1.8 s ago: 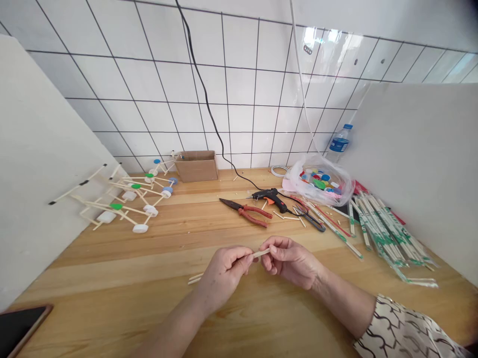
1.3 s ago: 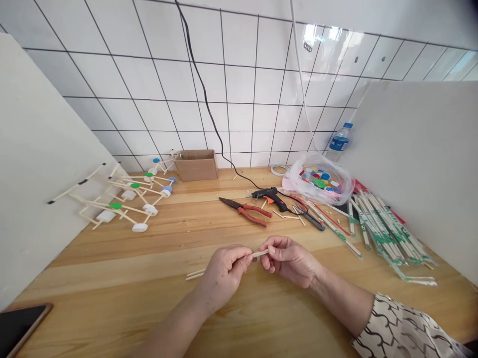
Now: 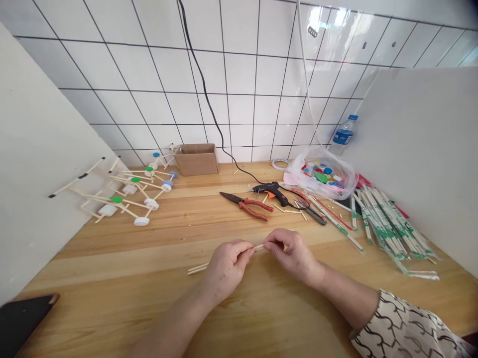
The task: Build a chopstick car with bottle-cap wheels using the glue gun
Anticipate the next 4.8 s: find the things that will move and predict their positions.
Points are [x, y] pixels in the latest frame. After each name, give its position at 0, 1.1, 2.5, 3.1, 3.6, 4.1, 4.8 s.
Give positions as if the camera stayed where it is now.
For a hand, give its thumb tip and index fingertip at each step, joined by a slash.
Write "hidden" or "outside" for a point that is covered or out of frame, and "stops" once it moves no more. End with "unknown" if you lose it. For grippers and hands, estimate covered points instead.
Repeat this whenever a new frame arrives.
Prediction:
pair of wooden chopsticks: [254, 249] [248, 240] [245, 235] [244, 240] [253, 247] stops
left hand: [253, 249]/[254, 266] [244, 243]/[239, 257] [238, 240]/[236, 253] [238, 243]/[235, 257] [251, 248]/[252, 265] [250, 247]/[241, 264] [252, 250]/[242, 267]
right hand: [264, 243]/[266, 253] [276, 227]/[280, 235] [281, 213]/[277, 219] [273, 229]/[273, 236] [265, 242]/[264, 250] [269, 233]/[259, 240] [269, 238]/[261, 242]

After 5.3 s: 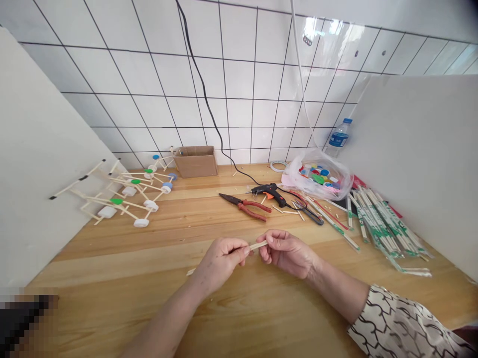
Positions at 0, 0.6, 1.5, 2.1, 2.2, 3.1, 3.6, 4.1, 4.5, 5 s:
right hand: [267, 238]/[260, 242] [266, 235]/[260, 240] [266, 231]/[257, 238] [265, 237]/[261, 242] [267, 233]/[259, 240] [266, 238]/[270, 247] [267, 235]/[273, 243] [268, 237]/[273, 244] [276, 224]/[280, 234] [304, 212]/[303, 216]

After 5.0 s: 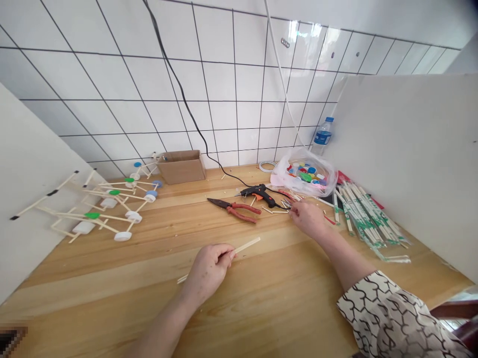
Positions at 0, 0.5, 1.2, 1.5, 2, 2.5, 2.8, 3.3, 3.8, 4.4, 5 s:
pair of wooden chopsticks: [238, 250] [239, 249] [237, 243] [234, 238] [238, 243] [240, 244] [242, 245] stops
short wooden stick piece: hidden hidden [283, 214] [249, 248] [248, 257] [251, 248] stops
left hand: [235, 251]/[229, 268] [235, 251]/[230, 267] [233, 247]/[232, 262] [231, 244]/[234, 253] [236, 247]/[236, 263] [238, 248]/[237, 265] [239, 250]/[239, 266] stops
right hand: [292, 210]/[292, 215] [297, 217]/[296, 216] [283, 223]/[282, 226] [251, 252]/[254, 255] [249, 268]/[250, 262] [246, 250]/[251, 251] stops

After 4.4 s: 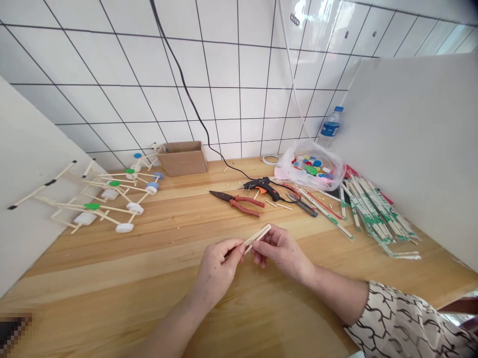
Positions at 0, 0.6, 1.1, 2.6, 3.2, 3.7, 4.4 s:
pair of wooden chopsticks: [249, 241] [248, 240] [243, 238] [250, 244] [248, 245] [249, 246] [251, 251]
short wooden stick piece: [258, 241] [257, 241] [275, 219] [297, 212] stops
left hand: [245, 246]/[246, 262] [245, 245]/[246, 260] [241, 242]/[240, 258] [248, 246]/[248, 261] [245, 247]/[242, 265] [246, 248]/[240, 269] [249, 252]/[241, 271]
right hand: [252, 242]/[255, 243] [251, 243]/[255, 244] [280, 227]/[279, 227] [264, 233]/[269, 242] [259, 237]/[263, 247] [263, 238]/[257, 240] [266, 244]/[260, 244]

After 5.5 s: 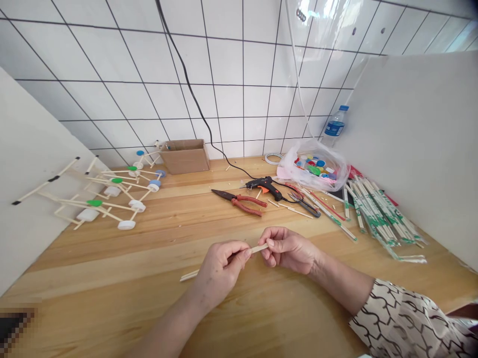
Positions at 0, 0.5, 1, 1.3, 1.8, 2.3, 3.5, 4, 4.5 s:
pair of wooden chopsticks: [252, 250] [252, 250] [249, 244] [250, 245] [252, 251] [250, 247] [238, 233] [235, 232] [231, 226]
red-handled needle-nose pliers: [237, 200] [237, 200] [237, 200] [237, 200] [237, 200] [237, 200] [237, 200] [237, 202] [266, 207]
left hand: [252, 250]/[244, 271] [251, 250]/[243, 270] [249, 247]/[244, 266] [248, 248]/[243, 267] [248, 252]/[248, 267] [247, 249]/[247, 261] [233, 239]/[236, 247] [231, 237]/[236, 245] [228, 232]/[231, 241]
right hand: [267, 242]/[263, 244] [266, 242]/[262, 245] [267, 229]/[256, 236] [259, 244]/[256, 246] [259, 249]/[259, 257] [264, 240]/[266, 250] [260, 223]/[257, 216] [245, 213]/[246, 209] [276, 214]/[270, 225]

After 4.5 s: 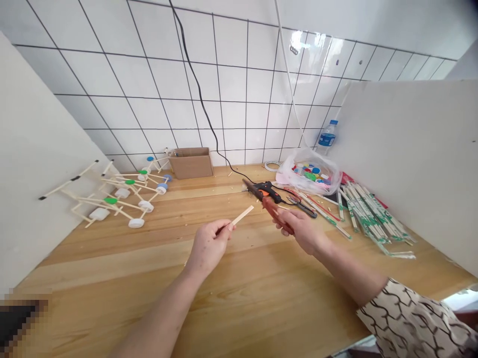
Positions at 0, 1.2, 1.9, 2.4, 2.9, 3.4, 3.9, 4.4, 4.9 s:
pair of wooden chopsticks: [236, 221] [252, 235] [258, 242] stops
red-handled needle-nose pliers: [267, 203] [274, 222] stops
left hand: [234, 226]/[236, 235] [249, 236]/[247, 252] [256, 246]/[257, 258] stops
right hand: [276, 209]/[271, 222] [280, 224]/[273, 222] [282, 231]/[275, 233] [281, 233]/[277, 236] [281, 231]/[275, 234] [281, 234]/[278, 236] stops

